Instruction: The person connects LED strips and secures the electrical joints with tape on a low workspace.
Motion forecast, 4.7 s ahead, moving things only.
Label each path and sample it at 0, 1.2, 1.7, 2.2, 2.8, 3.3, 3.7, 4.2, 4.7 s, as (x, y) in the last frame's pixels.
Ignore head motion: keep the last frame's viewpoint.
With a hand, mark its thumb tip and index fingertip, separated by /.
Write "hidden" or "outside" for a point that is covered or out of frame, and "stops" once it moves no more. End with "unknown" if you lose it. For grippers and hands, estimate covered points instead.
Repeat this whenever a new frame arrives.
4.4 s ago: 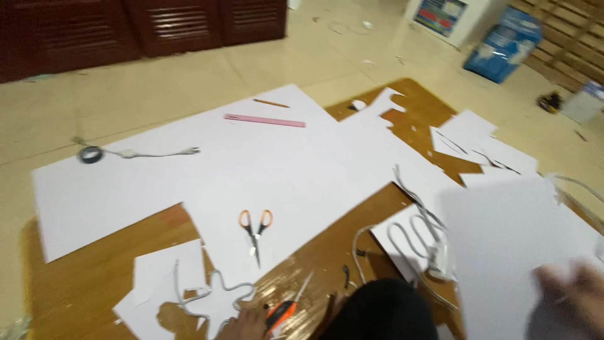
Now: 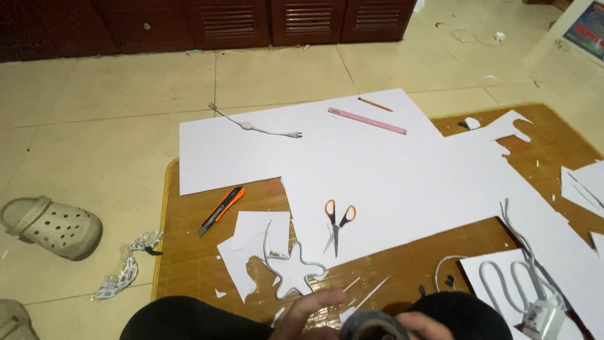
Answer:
black electrical tape roll: (374, 328) (354, 273) (332, 254) (350, 270) (350, 269) (337, 170) (342, 172) (347, 167) (327, 172)
left hand: outside/(340, 299) (338, 293)/(344, 283) (293, 259)/(325, 249) (306, 285)/(331, 289) (318, 276)/(324, 251) (308, 175)/(299, 144) (300, 164)/(327, 158) (336, 184)/(337, 173) (332, 201)/(327, 182)
right hand: (400, 331)/(392, 324) (386, 255)/(354, 280) (370, 264)/(354, 265) (375, 286)/(361, 266) (376, 299)/(364, 261) (374, 153)/(350, 110) (372, 157)/(350, 148) (377, 147)/(344, 163) (365, 177)/(362, 145)

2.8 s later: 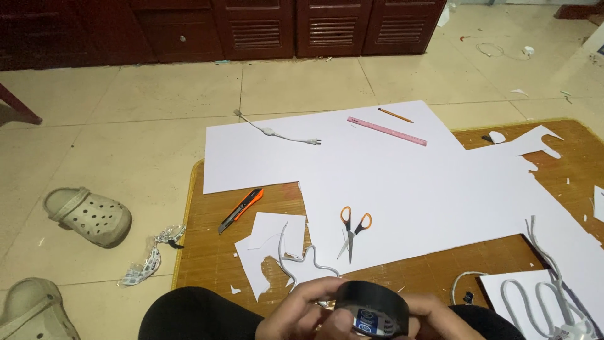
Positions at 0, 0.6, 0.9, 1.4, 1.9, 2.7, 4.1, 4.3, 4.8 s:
black electrical tape roll: (372, 310) (367, 205) (370, 206) (376, 202) (356, 205) (329, 224) (337, 289) (338, 292) (357, 302)
left hand: (340, 316)/(346, 287) (339, 210)/(329, 175) (329, 195)/(356, 189) (365, 219)/(365, 207) (359, 236)/(354, 214) (342, 251)/(337, 237) (341, 311)/(356, 313) (349, 326)/(356, 314) (360, 333)/(349, 319)
right hand: outside/(386, 301) (407, 192)/(384, 145) (403, 194)/(380, 182) (409, 184)/(373, 197) (394, 213)/(393, 180) (357, 238)/(360, 234) (353, 312)/(359, 321) (357, 318)/(362, 331) (375, 326)/(362, 307)

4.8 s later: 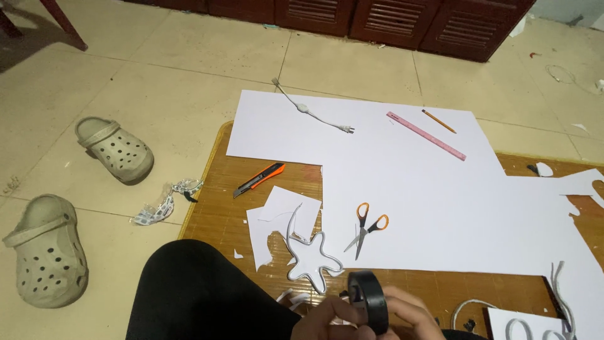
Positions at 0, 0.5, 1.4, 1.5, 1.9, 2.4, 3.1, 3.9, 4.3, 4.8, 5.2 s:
black electrical tape roll: (367, 301) outside (363, 334) (363, 334) (364, 329) (365, 328) (365, 322) (363, 321) (361, 318) (361, 310) (359, 319)
left hand: (365, 334)/(355, 316) outside/(364, 339) (354, 332)/(366, 322) (353, 333)/(364, 321) (359, 328)/(366, 317) (356, 328)/(368, 314) (362, 324)/(364, 313) (360, 321)/(367, 307) (368, 324)/(364, 312) (355, 317)/(359, 316) (345, 303)/(356, 308)
right hand: (380, 330)/(369, 308) outside (402, 337)/outside (401, 338)/(369, 339) (397, 337)/(375, 326) outside/(380, 332) (398, 332)/(380, 322) (396, 328)/(377, 319) (398, 324)/(376, 311) (396, 322)/(384, 302) (389, 327)/(391, 319)

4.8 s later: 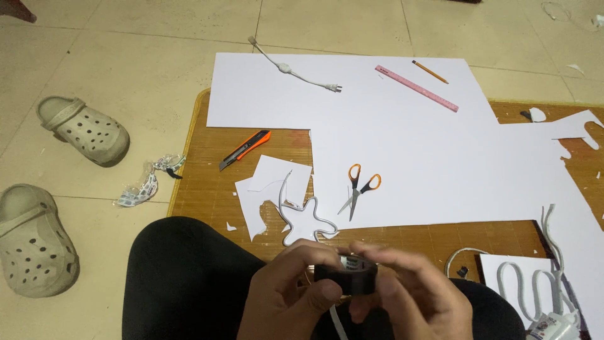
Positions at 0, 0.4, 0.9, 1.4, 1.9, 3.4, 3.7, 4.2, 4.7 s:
black electrical tape roll: (345, 274) (344, 283) (345, 285) (342, 291) (340, 292) (338, 284) (330, 278) (328, 298) (345, 311)
left hand: (337, 283)/(344, 280) (328, 270)/(342, 272) (331, 259)/(336, 271) (330, 253)/(339, 269) (335, 257)/(338, 271) (321, 243)/(327, 278) (316, 233)/(326, 275) (314, 259)/(325, 297) (340, 276)/(332, 314)
right hand: (383, 283)/(370, 264) (376, 288)/(377, 280) (368, 273)/(365, 277) (376, 288)/(376, 278) (376, 293)/(366, 292) (366, 264)/(361, 276) (367, 274)/(354, 279) (353, 302)/(353, 302) (368, 299)/(373, 298)

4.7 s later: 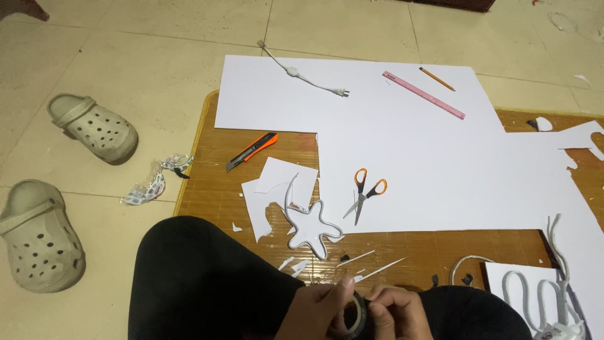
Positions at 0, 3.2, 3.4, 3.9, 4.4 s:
right hand: (374, 304)/(379, 303) (431, 305)/(431, 263) (422, 312)/(421, 294) (428, 316)/(431, 305) (427, 316)/(446, 318)

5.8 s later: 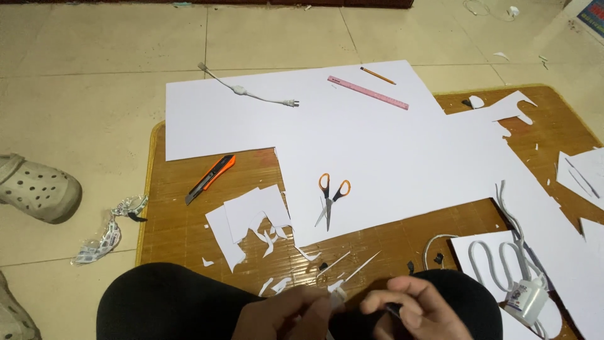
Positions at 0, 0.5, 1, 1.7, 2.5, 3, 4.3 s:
black electrical tape roll: hidden outside (360, 338) (366, 339) (372, 339) (340, 224) (331, 222)
star-shaped LED strip piece: hidden hidden (267, 336) outside (261, 268) (249, 227) hidden
left hand: (327, 308)/(336, 310) (346, 311)/(351, 314) (246, 276)/(262, 274) (279, 299)/(285, 315) (351, 311)/(352, 327) (302, 192)/(306, 199) (302, 194)/(305, 201)
right hand: (412, 302)/(390, 282) (394, 321)/(395, 281) (349, 335)/(368, 305) (352, 333)/outside (376, 324)/outside (326, 199)/(319, 215) (320, 200)/(320, 203)

